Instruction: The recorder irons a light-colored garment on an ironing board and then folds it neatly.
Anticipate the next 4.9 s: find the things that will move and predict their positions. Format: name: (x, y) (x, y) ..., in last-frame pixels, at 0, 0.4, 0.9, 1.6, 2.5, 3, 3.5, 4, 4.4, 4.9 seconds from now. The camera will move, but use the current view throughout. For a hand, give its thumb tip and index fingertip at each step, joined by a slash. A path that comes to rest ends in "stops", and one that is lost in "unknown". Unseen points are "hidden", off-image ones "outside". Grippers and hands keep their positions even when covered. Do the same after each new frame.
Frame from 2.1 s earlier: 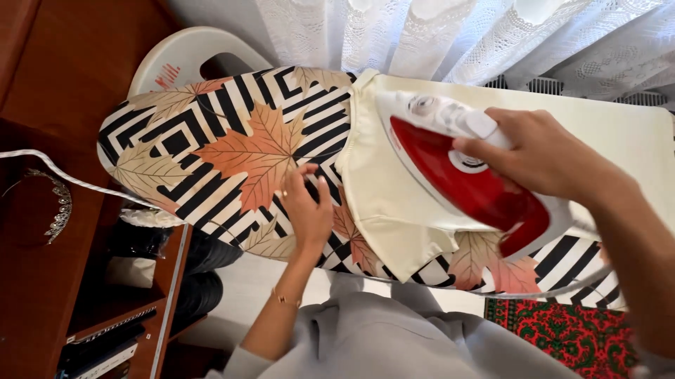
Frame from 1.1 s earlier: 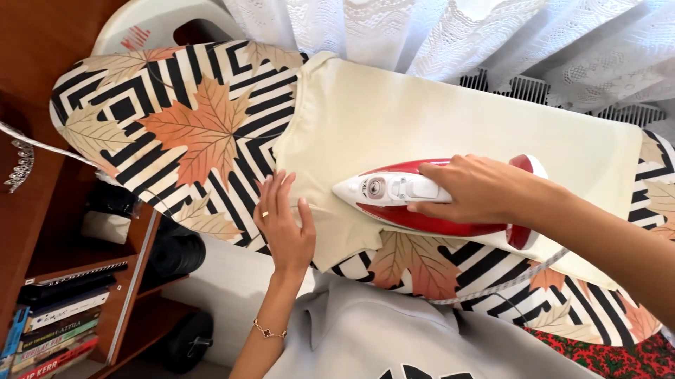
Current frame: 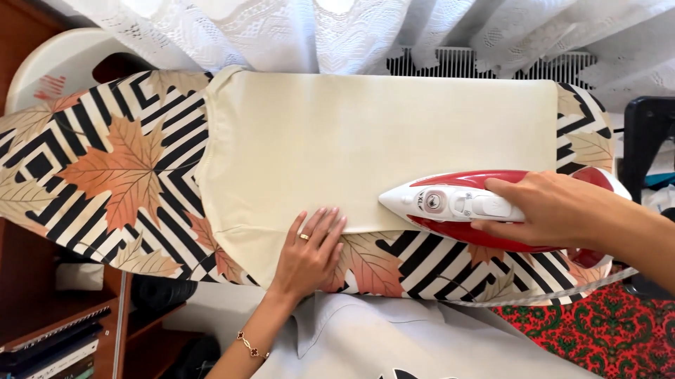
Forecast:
red and white steam iron: (498, 211) (541, 219) (546, 224) (431, 201) (579, 178) (577, 178) (559, 201) (534, 157) (452, 167) (360, 149)
left hand: (339, 243)/(341, 217) (367, 246)/(374, 218) (357, 231)/(361, 211) (293, 180)/(281, 151) (362, 180)/(352, 137) (363, 180)/(354, 137) (365, 179)/(355, 136) (362, 172)/(349, 131) (328, 150)/(303, 112) (274, 137)/(258, 106)
right hand: (475, 228)/(488, 204) (528, 232)/(543, 210) (534, 243)/(546, 217) (402, 206)/(421, 181) (583, 138)/(602, 151) (589, 132)/(598, 172) (573, 167)/(583, 205) (547, 111)/(553, 150) (444, 125)/(467, 151) (337, 109)/(373, 127)

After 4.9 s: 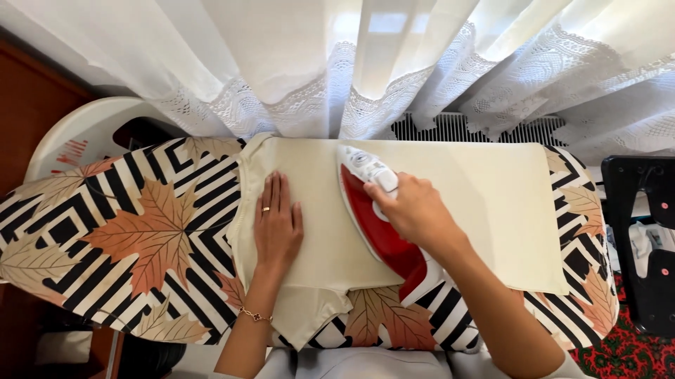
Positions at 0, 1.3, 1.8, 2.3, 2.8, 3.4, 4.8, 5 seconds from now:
red and white steam iron: (387, 219) (551, 229) (513, 196) (176, 196) (6, 220) (99, 243) stops
cream short-sleeved shirt: (401, 211) (401, 211) (401, 211) (401, 211) (401, 211) (401, 211) (390, 219) (393, 225)
left hand: (296, 203)/(281, 175) (355, 228)/(341, 189) (304, 236)/(278, 205) (201, 293)/(161, 274) (162, 356)/(132, 335) (209, 355)/(203, 340) (254, 291)/(215, 280) (253, 290)/(213, 283)
right hand: (368, 185)/(396, 197) (558, 193)/(569, 222) (546, 180)/(545, 191) (243, 203)/(253, 207) (90, 243)/(112, 228) (157, 277)/(173, 250) (532, 267)/(549, 273) (546, 265)/(564, 251)

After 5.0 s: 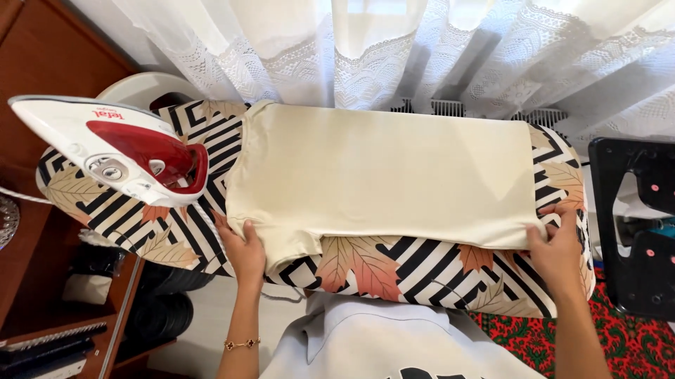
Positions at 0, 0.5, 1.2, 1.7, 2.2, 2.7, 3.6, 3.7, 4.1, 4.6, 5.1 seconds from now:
cream short-sleeved shirt: (380, 179) (389, 180) (391, 194) (393, 170) (392, 174) (393, 168) (392, 169) (392, 167) (385, 156) stops
left hand: (247, 221)/(215, 210) (240, 242)/(236, 243) (240, 249)/(229, 232) (256, 176)/(265, 173) (283, 179)/(274, 182) (327, 197)/(326, 179) (331, 181)/(325, 171) (352, 191)/(344, 163) (366, 234)/(344, 196) (308, 222)/(270, 196) (282, 222)/(250, 201)
right hand: (528, 226)/(548, 215) (549, 249)/(525, 241) (567, 262)/(546, 262) (539, 201)/(528, 202) (518, 201)/(519, 194) (478, 189)/(487, 171) (495, 183)/(502, 173) (477, 189)/(478, 163) (396, 222)/(407, 189) (470, 205)/(497, 176) (484, 197)/(515, 172)

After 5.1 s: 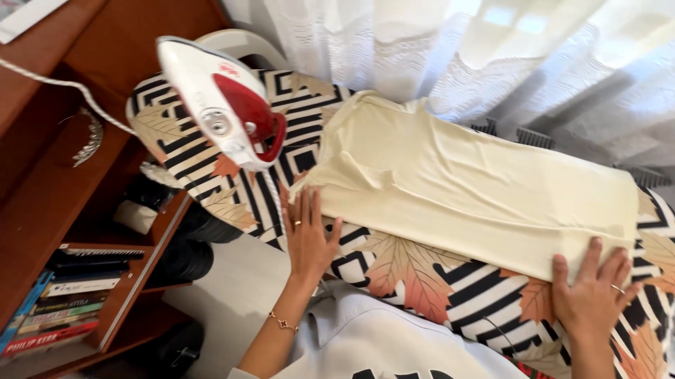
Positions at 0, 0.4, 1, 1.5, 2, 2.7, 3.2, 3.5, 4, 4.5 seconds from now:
red and white steam iron: (224, 105) (224, 105) (227, 104) (216, 89) (299, 172) (357, 212) (375, 212) (405, 218) (454, 235) (478, 248)
left hand: (340, 218)/(315, 189) (305, 222)/(298, 203) (273, 237)/(268, 218) (277, 241)/(272, 224) (223, 219)/(224, 214) (248, 205)/(249, 200) (276, 211)/(275, 187) (315, 230)/(315, 200) (340, 251)/(347, 220) (345, 258)/(350, 223)
right hand: (559, 257)/(601, 240) (407, 186)/(414, 174) (243, 151)/(264, 137) (241, 121)/(255, 115) (317, 170)/(345, 136) (360, 217)/(380, 187) (368, 226)/(396, 207) (392, 233)/(419, 211) (437, 252)/(465, 233) (466, 270)/(485, 265)

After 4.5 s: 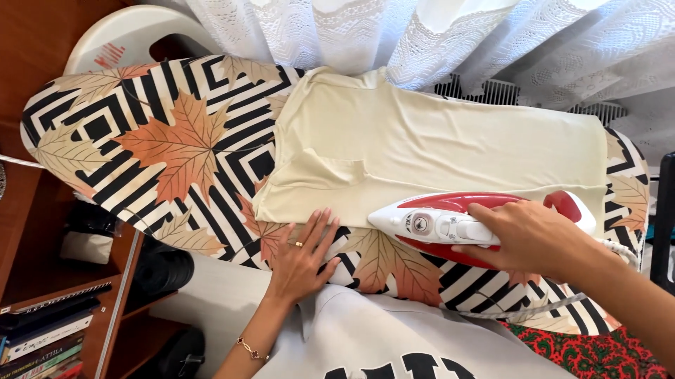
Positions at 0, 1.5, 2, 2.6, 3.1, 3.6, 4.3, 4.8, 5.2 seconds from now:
red and white steam iron: (477, 230) (550, 247) (582, 250) (623, 243) (571, 246) (523, 236) (472, 225) (479, 221) (441, 230)
left hand: (338, 256)/(336, 219) (372, 267)/(370, 222) (425, 270)/(437, 227) (430, 270)/(445, 229) (375, 249)/(356, 205) (339, 241)/(311, 204) (307, 239)/(281, 207) (314, 164)/(309, 149) (319, 169)/(308, 146)
right hand: (465, 248)/(482, 236) (547, 254)/(557, 223) (566, 248)/(588, 225) (624, 231)/(643, 228) (570, 254)/(582, 227) (517, 250)/(527, 215) (458, 236)/(466, 202) (473, 230)/(480, 187) (423, 247)/(435, 210)

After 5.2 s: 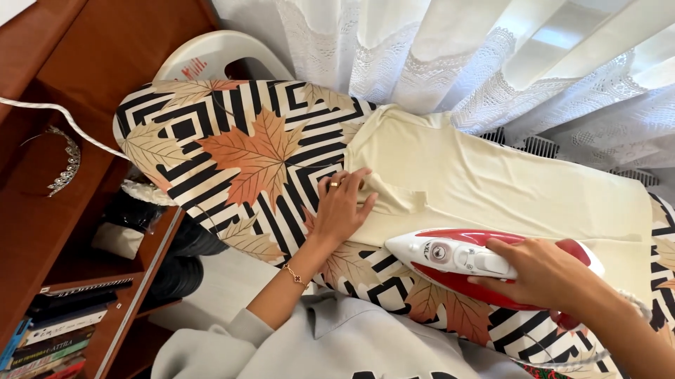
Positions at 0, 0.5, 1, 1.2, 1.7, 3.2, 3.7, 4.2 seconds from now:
red and white steam iron: (490, 270) (493, 271) (472, 216) (390, 149) (219, 62) (229, 132) stops
cream short-sleeved shirt: (498, 195) (498, 195) (498, 195) (498, 195) (498, 195) (498, 195) (506, 209) (495, 216)
left hand: (376, 196)/(368, 173) (363, 194)/(392, 184) (301, 171)/(305, 154) (244, 189)/(245, 175) (205, 234)/(206, 222) (439, 186)/(436, 151) (431, 130)/(416, 103) (400, 114)/(393, 104)
right hand: (473, 284)/(483, 250) (477, 278)/(481, 241) (481, 224)/(504, 220) (408, 166)/(419, 156) (234, 103)/(254, 94) (520, 172)/(529, 160) (569, 178)/(570, 166) (603, 190)/(605, 184)

